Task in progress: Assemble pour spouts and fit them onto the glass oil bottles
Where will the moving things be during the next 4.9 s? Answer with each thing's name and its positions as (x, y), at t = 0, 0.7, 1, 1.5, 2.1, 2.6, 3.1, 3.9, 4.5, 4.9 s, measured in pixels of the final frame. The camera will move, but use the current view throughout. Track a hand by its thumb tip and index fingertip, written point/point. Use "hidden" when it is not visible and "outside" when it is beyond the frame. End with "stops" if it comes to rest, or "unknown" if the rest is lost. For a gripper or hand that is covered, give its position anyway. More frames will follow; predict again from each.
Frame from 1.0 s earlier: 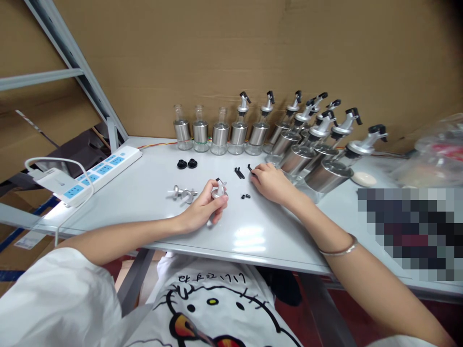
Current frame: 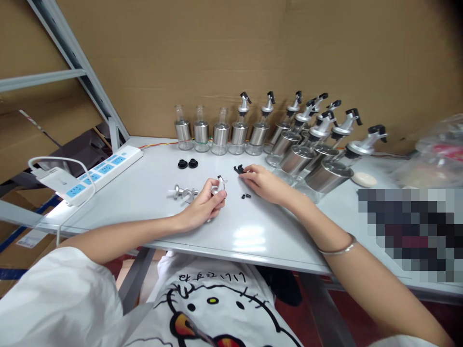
silver pour spout: (218, 187) (227, 201) (227, 200) (222, 199) (222, 199) (222, 200) (221, 201) (222, 203) (225, 206) (230, 223)
small black spout cap: (219, 176) (233, 189) (233, 190) (228, 187) hidden hidden hidden hidden hidden hidden
black rubber stopper: hidden hidden hidden (215, 205) (216, 202) (216, 204) (217, 204) (217, 207) (218, 214) (223, 231)
left hand: (228, 190)/(221, 193) (224, 198)/(227, 204) (230, 204)/(225, 205) (235, 213)/(218, 200) (234, 211)/(226, 197) (236, 212)/(225, 203) (236, 212)/(225, 205) (235, 213)/(227, 209) (222, 215)/(229, 216) (234, 241)/(234, 230)
right hand: (245, 178)/(237, 176) (232, 184)/(237, 198) (232, 186)/(247, 200) (230, 188)/(236, 198) (233, 192)/(232, 198) (231, 190)/(235, 200) (230, 189)/(234, 201) (229, 188)/(235, 201) (235, 180)/(247, 198) (245, 174)/(242, 174)

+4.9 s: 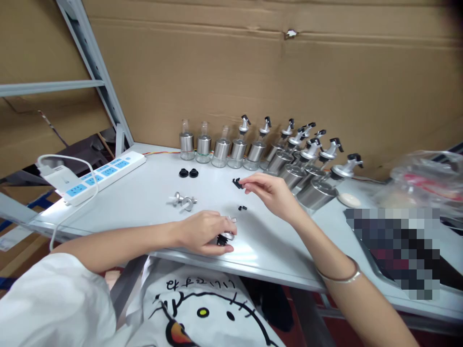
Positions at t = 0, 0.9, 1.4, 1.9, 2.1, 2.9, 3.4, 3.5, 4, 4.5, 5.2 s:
silver pour spout: (229, 232) (229, 235) (230, 230) (230, 233) (230, 233) (230, 234) (230, 235) (230, 235) (225, 231) (229, 212) (226, 215)
black rubber stopper: (221, 240) (222, 242) (223, 236) (223, 238) (224, 239) (223, 239) (224, 240) (224, 240) (219, 238) (220, 209) (220, 214)
left hand: (231, 250)/(232, 239) (233, 253)/(233, 241) (232, 246)/(233, 234) (233, 248)/(233, 236) (233, 248)/(233, 237) (233, 249)/(235, 238) (233, 250)/(235, 238) (233, 250)/(235, 239) (224, 239)/(226, 236) (219, 215)/(217, 206) (222, 222)/(212, 215)
right hand: (244, 187)/(241, 187) (253, 205)/(245, 208) (246, 213)/(243, 212) (260, 203)/(255, 206) (258, 205)/(249, 207) (240, 215)/(238, 212) (247, 206)/(243, 207) (248, 206)/(243, 206) (228, 214)/(230, 219) (231, 219)/(239, 222) (224, 218)/(231, 229)

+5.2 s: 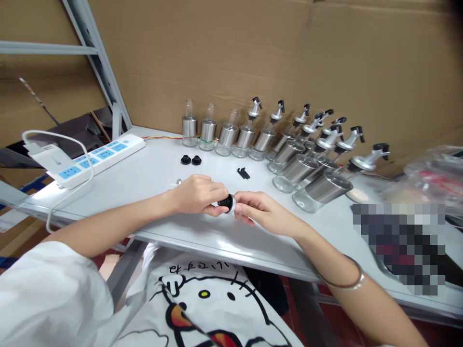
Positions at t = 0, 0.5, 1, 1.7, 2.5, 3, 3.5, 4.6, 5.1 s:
silver pour spout: (234, 203) (232, 203) (233, 202) (235, 194) (248, 180) (239, 189) (231, 196) (218, 205) (207, 196)
black rubber stopper: (226, 202) (225, 204) (226, 202) (228, 193) (181, 136) (186, 153) (189, 155) stops
left hand: (230, 210)/(217, 203) (230, 209)/(218, 204) (229, 205)/(217, 202) (231, 187)/(214, 198) (180, 137)/(181, 137) (183, 151)/(191, 148) (199, 158)/(194, 155) (198, 182)/(204, 176) (206, 210)/(217, 196)
right hand: (232, 206)/(238, 219) (231, 208)/(237, 218) (231, 204)/(234, 215) (236, 200)/(230, 199) (255, 180)/(248, 185) (243, 191)/(239, 193) (237, 197)/(233, 199) (230, 213)/(221, 212) (223, 229)/(208, 209)

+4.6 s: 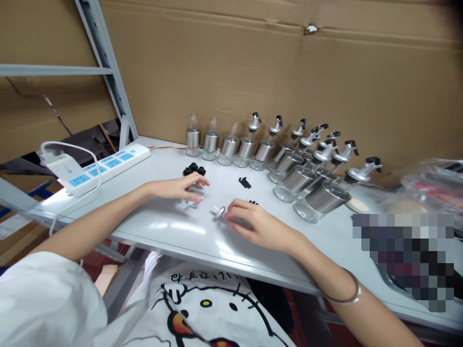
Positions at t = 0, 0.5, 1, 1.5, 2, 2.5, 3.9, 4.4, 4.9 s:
silver pour spout: (221, 213) (210, 205) (200, 190) stops
glass oil bottle with steel sleeve: (246, 148) (246, 148) (246, 148) (246, 148) (246, 148) (246, 148) (253, 151) (239, 225) (231, 223)
silver pour spout: (255, 123) (255, 123) (255, 123) (255, 123) (255, 123) (255, 123) (277, 119) (263, 183) (249, 190)
black spout lever: (258, 116) (258, 116) (258, 116) (258, 116) (258, 116) (258, 116) (286, 102) (276, 164) (254, 173)
left hand: (202, 191)/(207, 185) (209, 219)/(219, 205) (201, 204)/(206, 189) (203, 203)/(205, 192) (203, 200)/(205, 188) (202, 199)/(204, 190) (225, 154)/(236, 133) (229, 266)/(259, 220) (230, 258)/(240, 234)
right hand: (232, 222)/(224, 221) (225, 238)/(211, 217) (226, 235)/(213, 221) (227, 232)/(214, 222) (228, 225)/(215, 215) (245, 172)/(243, 159) (269, 125)/(269, 111) (262, 200)/(260, 196) (250, 201)/(249, 181)

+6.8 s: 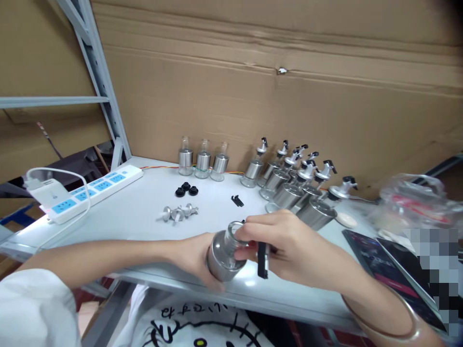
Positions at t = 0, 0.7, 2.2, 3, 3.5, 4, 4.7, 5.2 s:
glass oil bottle with steel sleeve: (226, 256) (238, 169) stops
silver pour spout: (253, 249) (248, 151) (217, 253) (217, 253) (218, 256) (218, 251) stops
black spout lever: (263, 260) (244, 151) (221, 237) (222, 241) (223, 246) (242, 203) (245, 200) (241, 199)
left hand: (225, 295)/(243, 255) (234, 275)/(240, 248) (219, 244)/(213, 258) (222, 273)/(216, 269) (224, 276)/(214, 269) (231, 276)/(228, 255) (231, 274)/(232, 252) (230, 274)/(232, 254)
right hand: (244, 246)/(243, 253) (247, 154)/(243, 150) (219, 252)/(214, 224) (219, 247)/(222, 239) (220, 249)/(220, 243) (246, 196)/(245, 199) (249, 204)/(246, 207) (246, 205)/(238, 202)

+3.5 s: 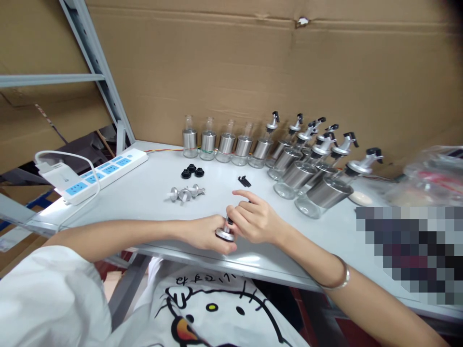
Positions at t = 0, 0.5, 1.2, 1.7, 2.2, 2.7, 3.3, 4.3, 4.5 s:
silver pour spout: (226, 231) (226, 227) (226, 224) (226, 225) (226, 225) (226, 221) (229, 214) stops
black spout lever: (231, 221) (250, 180) (252, 180) (248, 179) (246, 178) (245, 178) (249, 180) stops
left hand: (232, 249)/(222, 243) (239, 249)/(236, 231) (239, 247)/(239, 228) (238, 248)/(240, 230) (237, 247)/(239, 230) (241, 241)/(238, 223) (240, 236)/(244, 217) (239, 242)/(227, 231) (234, 234)/(233, 230)
right hand: (228, 224)/(227, 220) (254, 174)/(253, 176) (256, 184)/(253, 187) (253, 185)/(245, 182) (246, 190)/(240, 186) (246, 186)/(240, 184) (236, 199)/(236, 210) (233, 203)/(225, 204) (237, 202)/(226, 204)

